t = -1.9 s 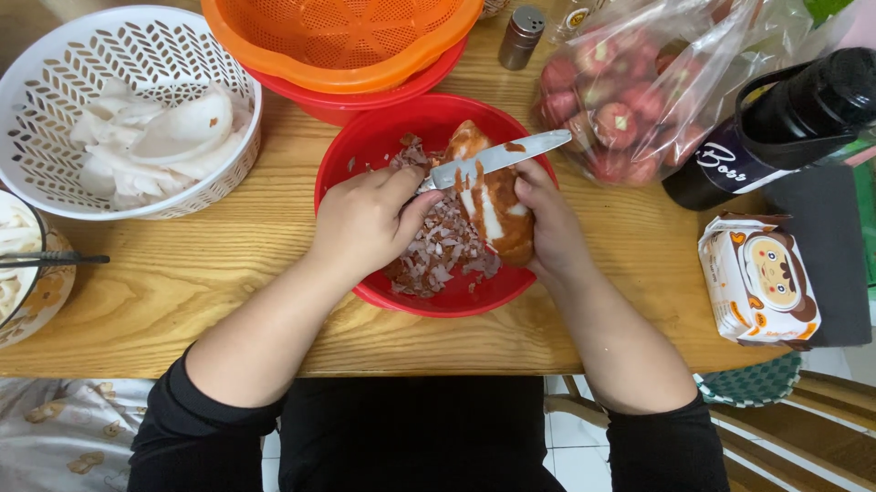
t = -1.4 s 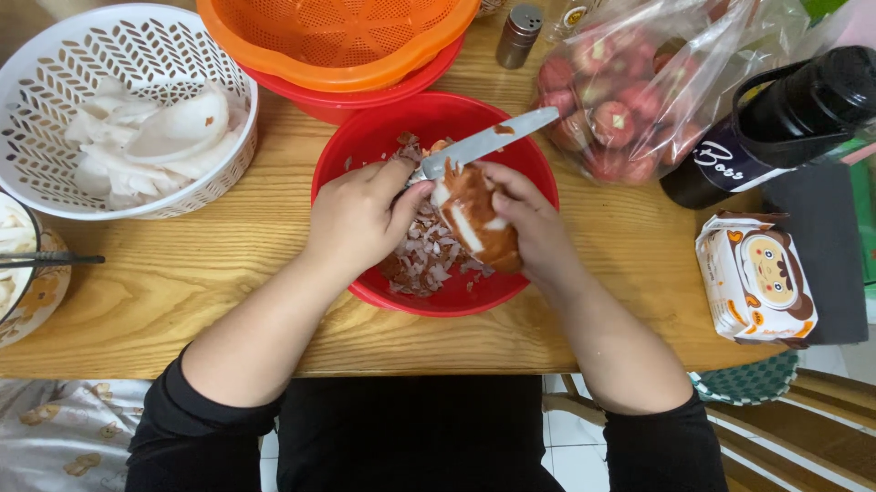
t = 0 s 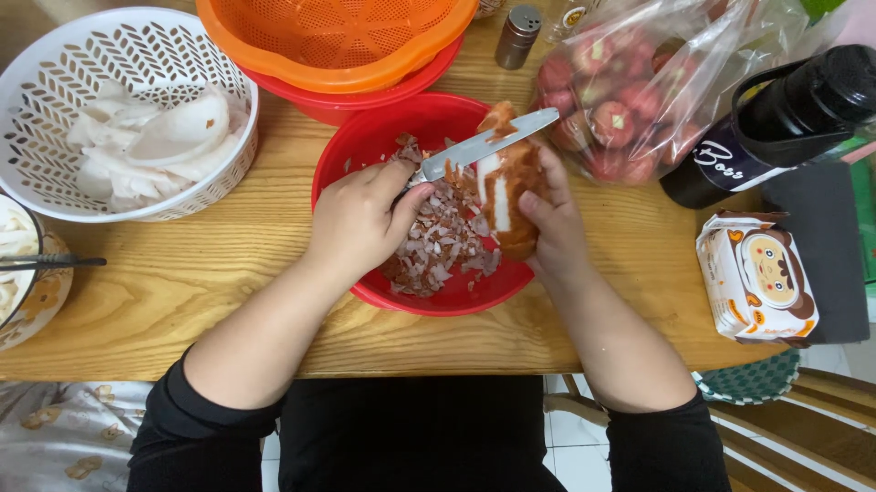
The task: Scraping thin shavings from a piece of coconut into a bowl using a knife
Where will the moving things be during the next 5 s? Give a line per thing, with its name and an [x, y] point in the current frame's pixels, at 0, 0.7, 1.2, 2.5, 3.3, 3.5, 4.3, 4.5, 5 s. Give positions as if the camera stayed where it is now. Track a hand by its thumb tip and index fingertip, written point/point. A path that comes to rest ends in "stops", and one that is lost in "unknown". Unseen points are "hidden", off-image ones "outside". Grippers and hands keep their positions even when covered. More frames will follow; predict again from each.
small steel knife: [463, 153] [459, 146] [446, 140] [472, 166] [474, 202] [480, 237] [483, 205] [482, 212] [491, 219]
brown-skinned coconut piece: [509, 182] [492, 197] [490, 197] [513, 197] [508, 179] [508, 178] [513, 167] [521, 166] [503, 176]
left hand: [427, 190]/[412, 172] [423, 188]/[411, 169] [417, 181]/[409, 168] [430, 200]/[422, 180] [435, 212]/[438, 213] [449, 229]/[439, 252] [448, 222]/[441, 203] [448, 228]/[440, 209] [456, 232]/[446, 212]
right hand: [522, 197]/[532, 146] [502, 211]/[504, 154] [506, 222]/[501, 162] [535, 205]/[508, 174] [532, 170]/[519, 135] [543, 157]/[507, 142] [545, 152]/[523, 123] [559, 144]/[528, 124] [522, 157]/[502, 130]

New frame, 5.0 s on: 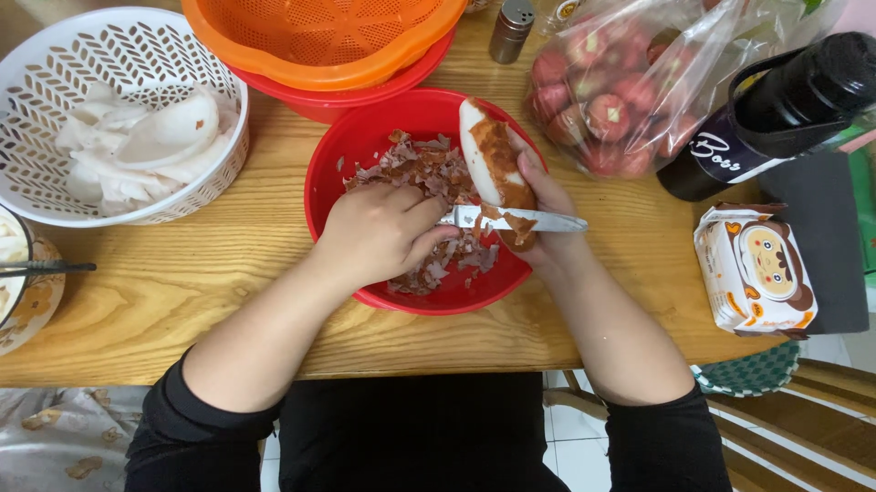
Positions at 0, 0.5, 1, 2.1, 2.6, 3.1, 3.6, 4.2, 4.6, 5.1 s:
small steel knife: [486, 217] [485, 207] [481, 203] [482, 195] [483, 190] [482, 181] [480, 198] [484, 187] [481, 181] [479, 179]
brown-skinned coconut piece: [498, 174] [512, 168] [522, 160] [529, 159] [513, 164] [495, 175] [519, 160] [516, 162] [512, 165] [502, 172]
left hand: [451, 232]/[441, 212] [447, 225]/[438, 201] [448, 221]/[436, 196] [444, 217]/[432, 193] [444, 214]/[432, 191] [439, 207]/[428, 186] [445, 221]/[433, 199] [444, 212]/[432, 189] [441, 209]/[427, 187] [438, 204]/[426, 184]
right hand: [516, 155]/[496, 127] [541, 150]/[511, 134] [550, 143]/[534, 129] [559, 148]/[551, 122] [539, 153]/[531, 121] [516, 169]/[517, 129] [549, 155]/[546, 119] [546, 155]/[547, 118] [536, 160]/[543, 124] [521, 171]/[526, 126]

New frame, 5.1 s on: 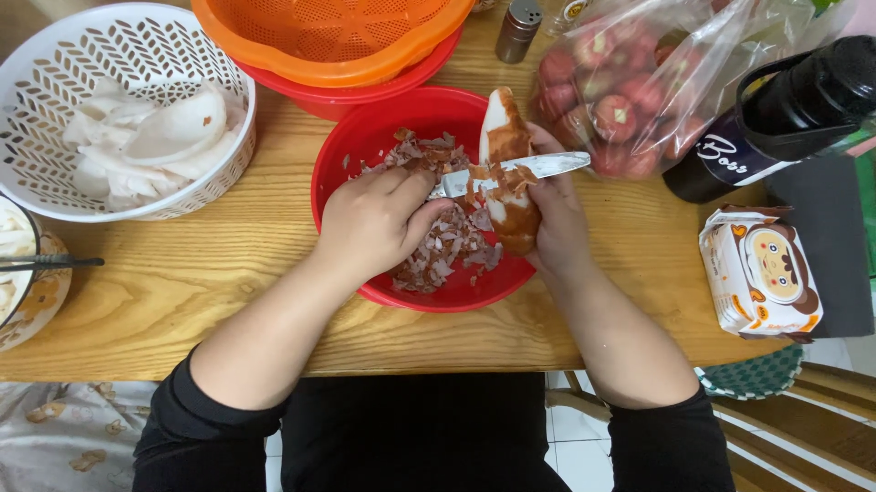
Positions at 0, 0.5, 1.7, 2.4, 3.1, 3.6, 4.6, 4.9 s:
small steel knife: [486, 178] [475, 170] [481, 179] [486, 185] [478, 172] [473, 163] [484, 196] [485, 193]
brown-skinned coconut piece: [509, 171] [517, 168] [525, 169] [516, 179] [508, 176] [503, 179] [526, 161] [511, 166]
right hand: [528, 171]/[533, 126] [539, 171]/[537, 122] [552, 157]/[532, 136] [548, 170]/[517, 172] [523, 181]/[521, 135] [521, 186]/[519, 143] [559, 151]/[551, 123] [543, 156]/[535, 127]

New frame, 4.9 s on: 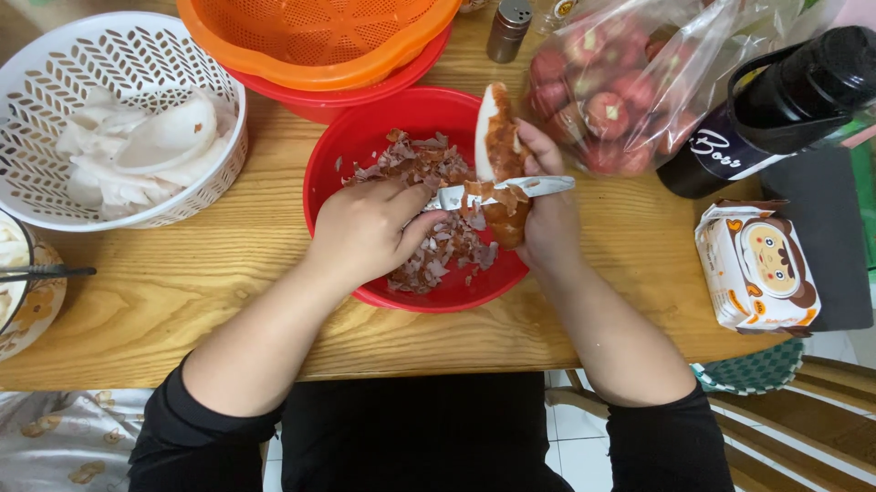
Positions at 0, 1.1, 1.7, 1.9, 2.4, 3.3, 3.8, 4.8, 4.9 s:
small steel knife: [475, 194] [473, 179] [468, 174] [464, 171] [465, 177] [461, 172] [460, 168] [450, 150] [449, 151]
brown-skinned coconut piece: [502, 165] [502, 171] [483, 182] [495, 176] [505, 169] [491, 180] [484, 184] [477, 193] [488, 184]
left hand: [440, 216]/[431, 195] [434, 207]/[420, 187] [432, 203]/[418, 181] [428, 200]/[414, 180] [429, 206]/[415, 187] [426, 202]/[413, 183] [425, 198]/[412, 178] [413, 189]/[400, 171] [412, 188]/[399, 171]
right hand: [533, 155]/[525, 126] [523, 164]/[526, 135] [502, 175]/[499, 143] [516, 173]/[506, 138] [523, 157]/[517, 131] [518, 174]/[513, 137] [505, 187]/[508, 148] [498, 196]/[488, 164] [512, 186]/[503, 155]

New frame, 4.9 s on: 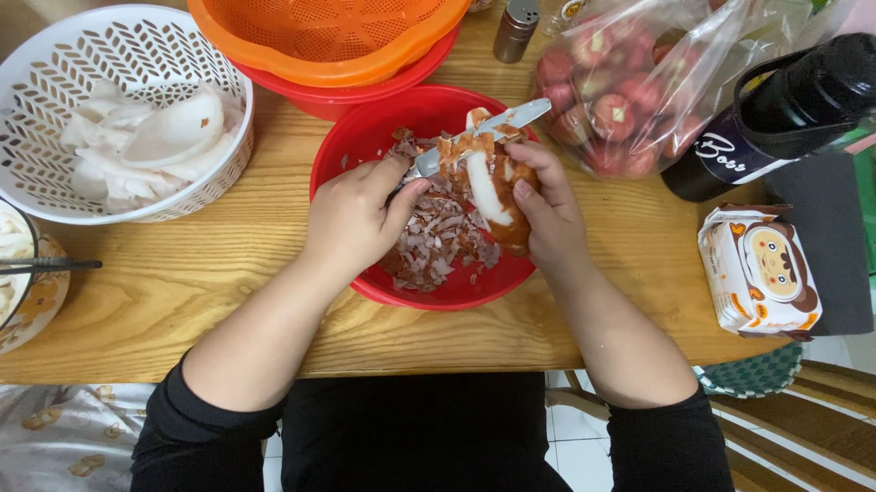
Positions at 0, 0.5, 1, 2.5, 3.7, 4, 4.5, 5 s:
small steel knife: [458, 149] [465, 156] [477, 189] [479, 180] [469, 164] [464, 158] [458, 150] [439, 125]
brown-skinned coconut piece: [497, 183] [492, 186] [526, 156] [505, 172] [492, 183] [495, 179] [483, 200] [467, 218]
left hand: [421, 186]/[408, 169] [426, 186]/[417, 175] [442, 213]/[431, 193] [443, 206]/[429, 184] [431, 196]/[417, 176] [428, 192]/[412, 172] [424, 188]/[411, 167] [408, 171]/[403, 163]
right hand: [521, 186]/[512, 155] [520, 179]/[506, 157] [550, 147]/[549, 105] [506, 176]/[521, 121] [501, 189]/[503, 131] [500, 190]/[508, 143] [492, 211]/[500, 165] [481, 231]/[472, 177]

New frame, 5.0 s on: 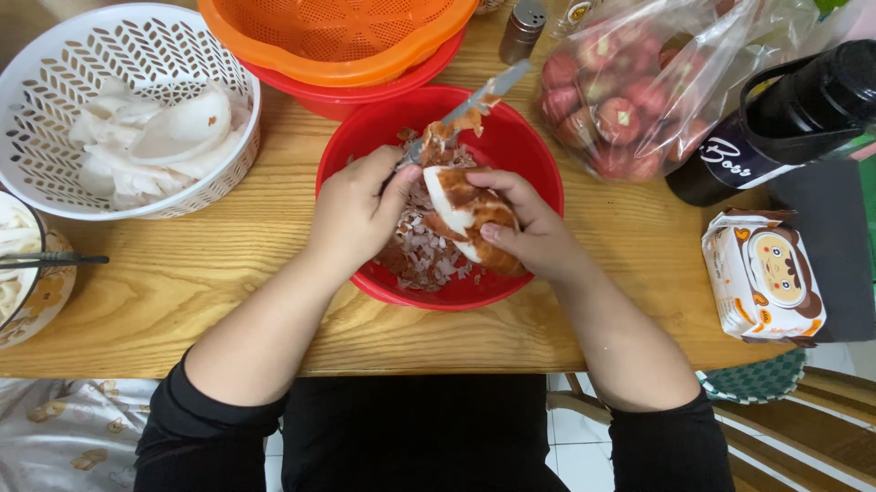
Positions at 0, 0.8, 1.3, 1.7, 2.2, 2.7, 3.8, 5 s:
small steel knife: [446, 126] [459, 146] [460, 143] [480, 182] [489, 202] [497, 208] [497, 209] [432, 134]
brown-skinned coconut piece: [472, 219] [505, 182] [526, 166] [523, 171] [524, 162] [509, 166] [520, 157] [547, 158]
left hand: [416, 171]/[410, 163] [425, 185]/[419, 177] [428, 184]/[420, 172] [440, 195]/[445, 203] [451, 222]/[442, 200] [456, 224]/[449, 203] [461, 225]/[451, 206] [411, 185]/[407, 160]
right hand: [486, 232]/[478, 178] [535, 184]/[513, 126] [556, 157]/[529, 123] [556, 170]/[514, 161] [550, 156]/[520, 126] [521, 195]/[497, 119] [538, 154]/[541, 106] [576, 139]/[535, 128]

